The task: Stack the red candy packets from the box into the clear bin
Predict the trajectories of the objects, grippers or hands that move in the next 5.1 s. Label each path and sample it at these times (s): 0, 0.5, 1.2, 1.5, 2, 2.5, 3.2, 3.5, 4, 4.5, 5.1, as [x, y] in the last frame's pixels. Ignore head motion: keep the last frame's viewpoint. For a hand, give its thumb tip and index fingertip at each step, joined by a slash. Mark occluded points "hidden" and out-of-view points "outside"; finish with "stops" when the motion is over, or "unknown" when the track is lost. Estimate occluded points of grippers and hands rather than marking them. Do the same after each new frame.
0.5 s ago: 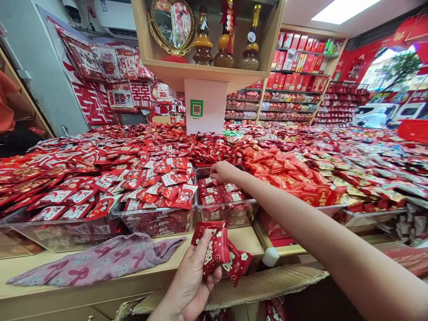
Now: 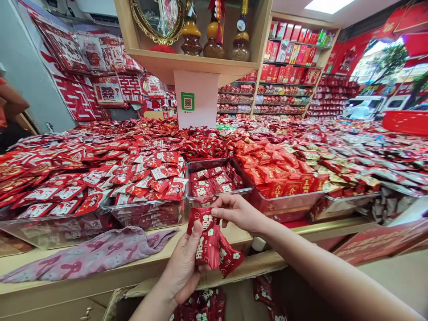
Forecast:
red candy packet: [203, 219] [210, 174] [197, 180] [195, 180] [195, 180] hidden hidden hidden hidden hidden hidden
red candy packet: [229, 257] [236, 263] [236, 263] [235, 262] [234, 261] [235, 258] [214, 230] [224, 225] [205, 162] [198, 171] [197, 172]
red candy packet: [208, 247] [216, 251] [215, 253] [214, 251] [213, 251] [214, 248] [195, 237] [211, 240] [211, 244] [212, 251] [210, 238]
left hand: [205, 222]/[212, 231] [212, 224]/[219, 227] [212, 224]/[218, 230] [210, 224]/[216, 232] [210, 224]/[215, 231] [210, 223]/[214, 228] [193, 224]/[194, 217] [212, 226]/[213, 216] [206, 224]/[206, 223] [209, 227]/[209, 230] [200, 222]/[203, 222]
right hand: [212, 211]/[215, 214] [215, 170]/[218, 174] [199, 180]/[199, 178] [198, 184]/[195, 183] [201, 187]/[194, 186] [217, 183]/[218, 177] [213, 224]/[213, 223] [222, 213]/[223, 218] [214, 157]/[213, 161] [200, 167]/[203, 164] [194, 170]/[200, 168]

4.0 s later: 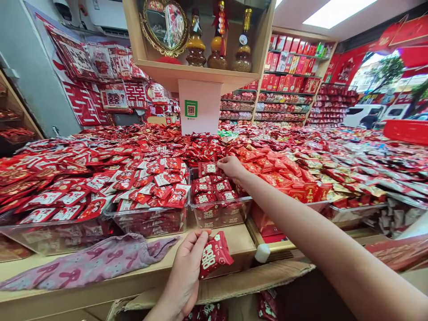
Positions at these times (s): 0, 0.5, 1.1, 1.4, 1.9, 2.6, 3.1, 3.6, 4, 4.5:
red candy packet: [209, 169] [201, 178] stops
red candy packet: [215, 255] [216, 262] [213, 249] [212, 247] [211, 241] [222, 166] [204, 189] stops
left hand: [210, 234]/[210, 232] [213, 237]/[213, 240] [204, 232]/[207, 231] [201, 231]/[204, 232] [207, 235]/[203, 227] [206, 235]/[204, 229] [211, 239]/[210, 236] [214, 239]/[214, 238] stops
right hand: [217, 164]/[216, 168] [203, 173]/[206, 171] [197, 177]/[203, 174] [198, 177]/[204, 173] [211, 238]/[215, 231] [224, 160]/[230, 155] [203, 186]/[208, 181] [204, 195]/[210, 195] [205, 188]/[209, 189] [204, 187]/[206, 187]

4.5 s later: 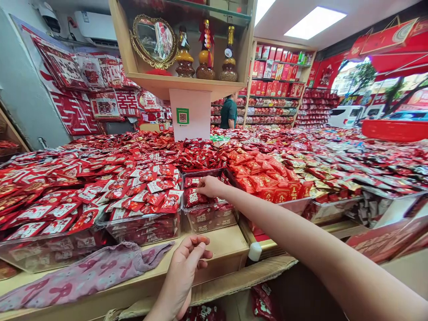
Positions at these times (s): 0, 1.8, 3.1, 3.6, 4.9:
left hand: [207, 242]/[207, 240] [218, 245]/[216, 243] [222, 217]/[223, 214] [216, 218]/[221, 217] [213, 219]/[218, 221]
right hand: [196, 192]/[199, 192] outside/[207, 313] [234, 222]/[230, 229] [237, 222]/[236, 232] [236, 228]/[239, 235]

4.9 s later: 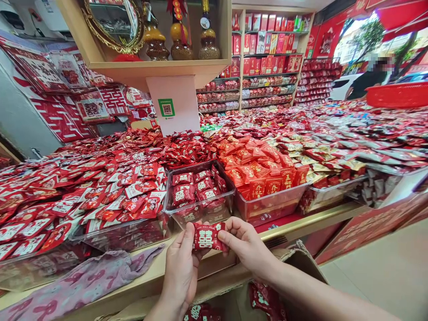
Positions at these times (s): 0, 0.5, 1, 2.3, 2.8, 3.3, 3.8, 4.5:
red candy packet: [207, 237] [209, 234] [205, 237] [178, 187] stops
left hand: [194, 224]/[201, 225] [211, 229]/[210, 226] [209, 232]/[210, 228] [212, 242]/[213, 237] [214, 244]/[216, 240] [217, 247]/[218, 245] [217, 246]/[220, 247] [216, 245]/[217, 244]
right hand: [218, 233]/[224, 238] [220, 229]/[224, 232] [219, 235]/[223, 239] [177, 196]/[180, 190] [183, 197]/[183, 191] [181, 194]/[182, 191] [181, 200]/[176, 191] [182, 184]/[186, 184]

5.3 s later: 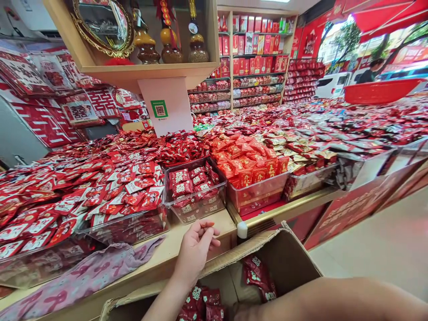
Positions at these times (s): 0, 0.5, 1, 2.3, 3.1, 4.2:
red candy packet: hidden [209, 240] [204, 230] [211, 232] [198, 227] [212, 235]
left hand: [215, 228]/[214, 226] [194, 218]/[205, 218] [194, 217]/[205, 214] [197, 221]/[200, 234] [197, 218]/[200, 217] [200, 222]/[198, 240]

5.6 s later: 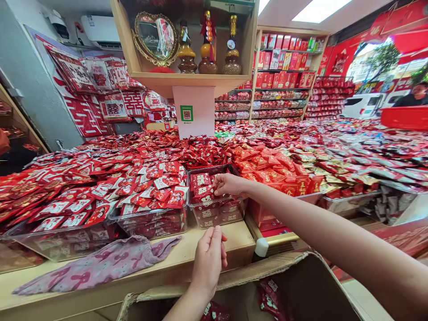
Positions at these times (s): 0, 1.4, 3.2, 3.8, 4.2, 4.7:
left hand: [221, 227]/[225, 242] [221, 227]/[226, 242] [232, 229]/[234, 243] [233, 226]/[236, 231] [231, 226]/[230, 231] [226, 225]/[227, 242]

